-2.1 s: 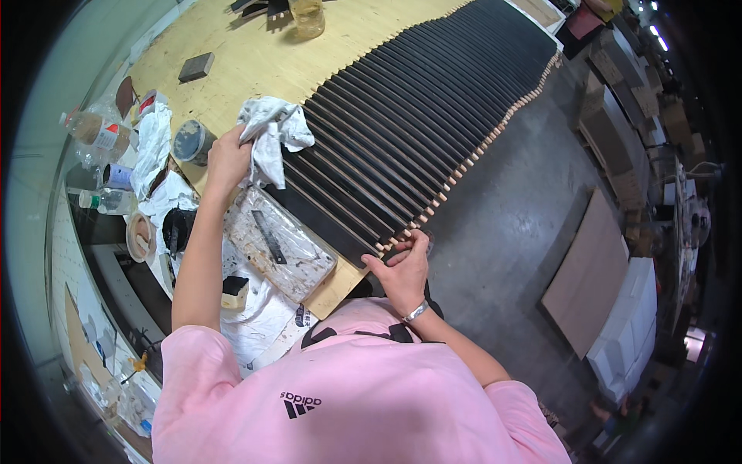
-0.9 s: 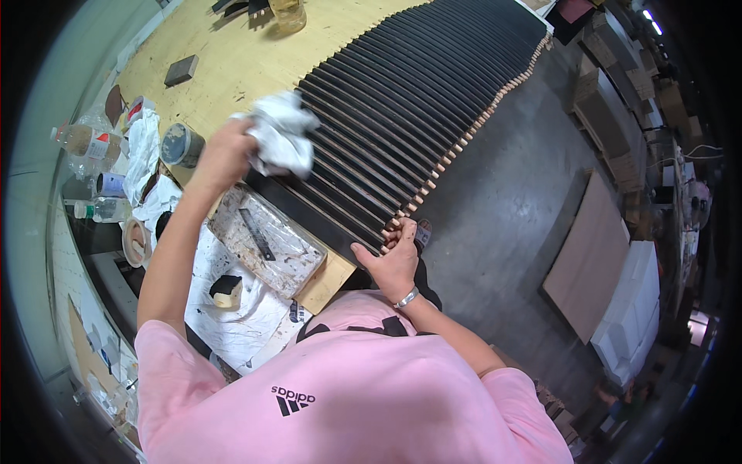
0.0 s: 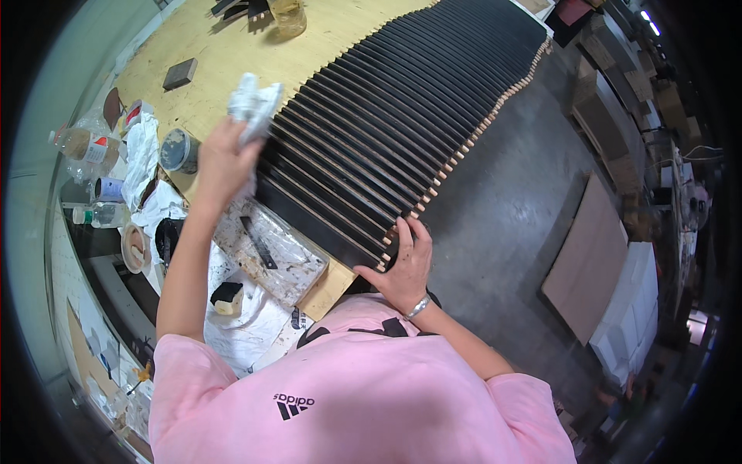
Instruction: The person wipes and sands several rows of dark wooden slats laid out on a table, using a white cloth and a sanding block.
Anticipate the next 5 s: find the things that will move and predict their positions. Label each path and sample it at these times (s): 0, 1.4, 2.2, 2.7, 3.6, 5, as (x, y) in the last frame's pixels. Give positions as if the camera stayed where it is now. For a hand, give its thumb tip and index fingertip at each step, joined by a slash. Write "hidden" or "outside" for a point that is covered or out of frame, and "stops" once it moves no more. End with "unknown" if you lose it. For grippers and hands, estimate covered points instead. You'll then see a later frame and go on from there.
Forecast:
crumpled white cloth: (253, 108) (266, 93) (377, 100) (339, 70) (333, 95) (444, 115)
left hand: (260, 148)/(259, 131) (275, 134)/(279, 123) (351, 97)/(357, 75) (351, 92)/(361, 80) (298, 105)/(298, 99) (418, 108)/(419, 97)
right hand: (356, 267)/(401, 218) (353, 258)/(395, 212) (352, 258)/(392, 222) (352, 263)/(388, 222) (362, 270)/(387, 233) (442, 163)/(467, 133)

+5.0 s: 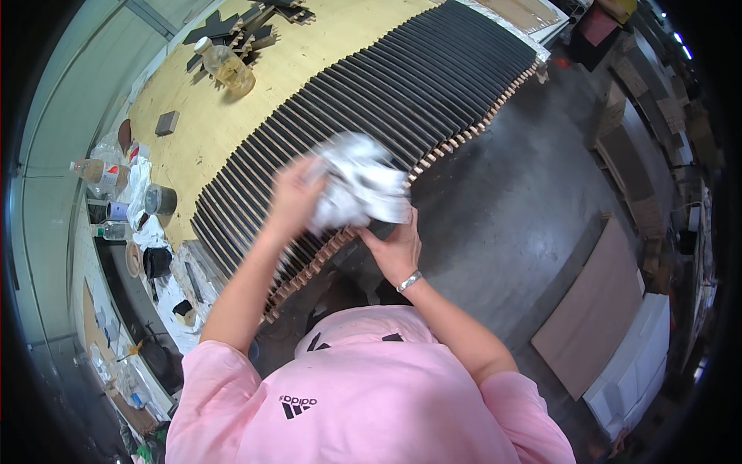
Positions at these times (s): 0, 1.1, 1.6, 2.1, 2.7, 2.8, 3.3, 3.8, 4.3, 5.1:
crumpled white cloth: (357, 182) (404, 159) (372, 137) (318, 111) (358, 101) (413, 170) (400, 158) (412, 171) (394, 122) (471, 109)
left hand: (324, 178)/(331, 163) (357, 176)/(384, 160) (335, 150)/(350, 145) (309, 129)/(319, 121) (331, 136)/(347, 117) (363, 170)/(383, 160) (350, 157)/(370, 145) (362, 164)/(385, 151) (356, 129)/(367, 116) (421, 116)/(441, 104)
right hand: (361, 229)/(397, 196) (369, 220)/(403, 185) (370, 218)/(404, 189) (366, 217)/(400, 189) (372, 220)/(406, 190) (374, 221)/(408, 191) (375, 223)/(410, 193) (387, 228)/(408, 196) (426, 201)/(414, 173) (434, 201)/(413, 174)

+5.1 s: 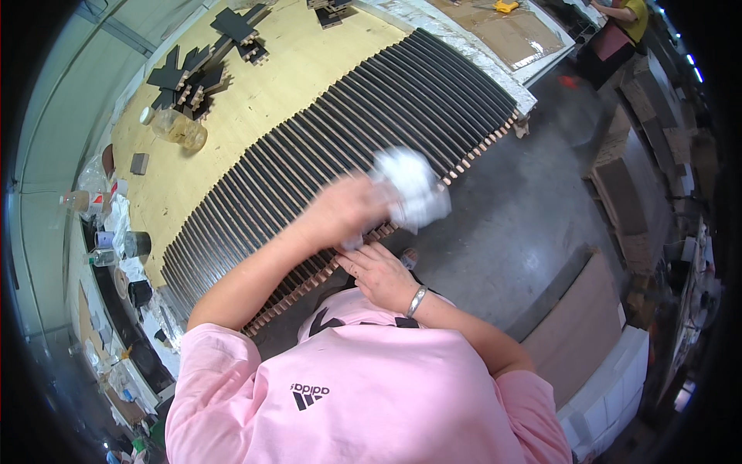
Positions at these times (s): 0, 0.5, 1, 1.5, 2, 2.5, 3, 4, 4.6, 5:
crumpled white cloth: (409, 188) (417, 208) (451, 243) (474, 241) (360, 107) (337, 117) (288, 84) (386, 68) (477, 154) (345, 42)
left hand: (351, 196)/(372, 185) (369, 189)/(392, 181) (417, 211)/(443, 206) (440, 213)/(466, 208) (321, 122)/(331, 108) (307, 133)/(320, 120) (290, 111)/(297, 108) (379, 95)/(390, 83) (432, 130)/(443, 127) (327, 50)/(335, 39)
right hand: (360, 281)/(339, 257) (359, 276)/(341, 260) (360, 276)/(342, 261) (362, 273)/(346, 260) (436, 213)/(430, 199) (411, 229)/(394, 215) (412, 223)/(398, 214) (417, 223)/(401, 214) (412, 225)/(398, 216) (429, 210)/(428, 187)

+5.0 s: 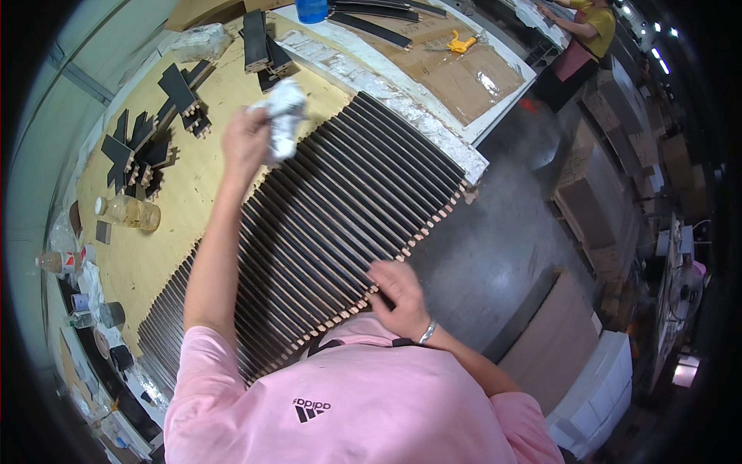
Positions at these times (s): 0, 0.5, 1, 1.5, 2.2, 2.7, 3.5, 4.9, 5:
crumpled white cloth: (283, 118) (342, 134) (335, 100) (313, 89) (314, 108) (227, 229) (209, 279) stops
yellow and black sanding sponge: hidden hidden hidden hidden hidden hidden (145, 407) (215, 232) (251, 214)
left hand: (265, 130)/(273, 115) (335, 151)/(345, 140) (346, 103)/(345, 97) (309, 89)/(311, 82) (300, 107)/(299, 100) (211, 243)/(206, 233) (160, 394)/(155, 390) (210, 242)/(200, 215) (244, 224)/(237, 195)
right hand: (372, 298)/(369, 279) (419, 216)/(466, 184) (415, 215)/(461, 186) (410, 218)/(457, 187) (411, 215)/(457, 184) (419, 214)/(463, 184) (456, 183)/(477, 172) (413, 263)/(421, 242) (405, 265)/(410, 241)

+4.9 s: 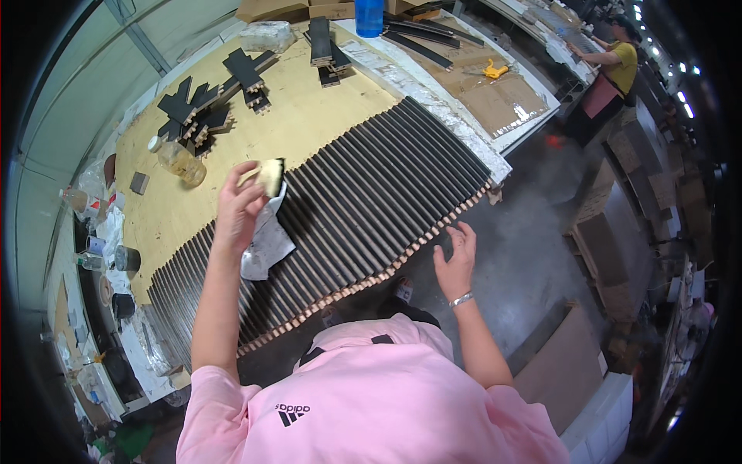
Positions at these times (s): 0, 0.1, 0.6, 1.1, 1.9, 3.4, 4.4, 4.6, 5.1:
yellow and black sanding sponge: (270, 177) (307, 169) (355, 148) (350, 130) (350, 119) (398, 124) (448, 152) (497, 223) (480, 186)
left hand: (262, 187)/(256, 165) (297, 178)/(294, 155) (347, 163)/(350, 142) (339, 143)/(351, 132) (338, 133)/(351, 122) (377, 130)/(398, 124) (436, 172)/(449, 163) (476, 233)/(494, 221) (456, 197)/(476, 189)
right hand: (439, 249)/(449, 229) (432, 248)/(439, 225) (422, 256)/(420, 227) (425, 253)/(418, 230) (428, 253)/(419, 234) (428, 254)/(418, 235) (455, 271)/(454, 263) (462, 277)/(460, 270) (467, 304)/(467, 297)

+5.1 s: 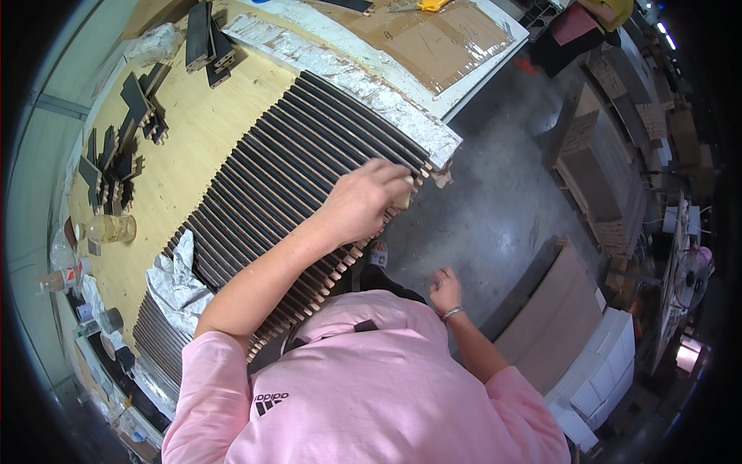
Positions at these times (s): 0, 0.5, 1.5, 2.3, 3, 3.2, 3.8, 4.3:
yellow and black sanding sponge: (405, 193) (360, 153) (299, 145) (313, 191) (258, 237) (202, 282) (140, 387) (144, 384)
left hand: (381, 200)/(407, 185) (349, 163)/(371, 153) (282, 160)/(299, 145) (299, 206)/(320, 194) (255, 244)/(250, 220) (205, 290)/(194, 265) (142, 381)/(142, 383) (125, 344)/(122, 341)
right hand: (434, 285)/(433, 276) (436, 289)/(438, 282) (432, 287)/(435, 284) (432, 277)/(434, 273) (431, 278)/(433, 274) (422, 277)/(424, 275) (362, 302)/(363, 302) (370, 324)/(372, 321)

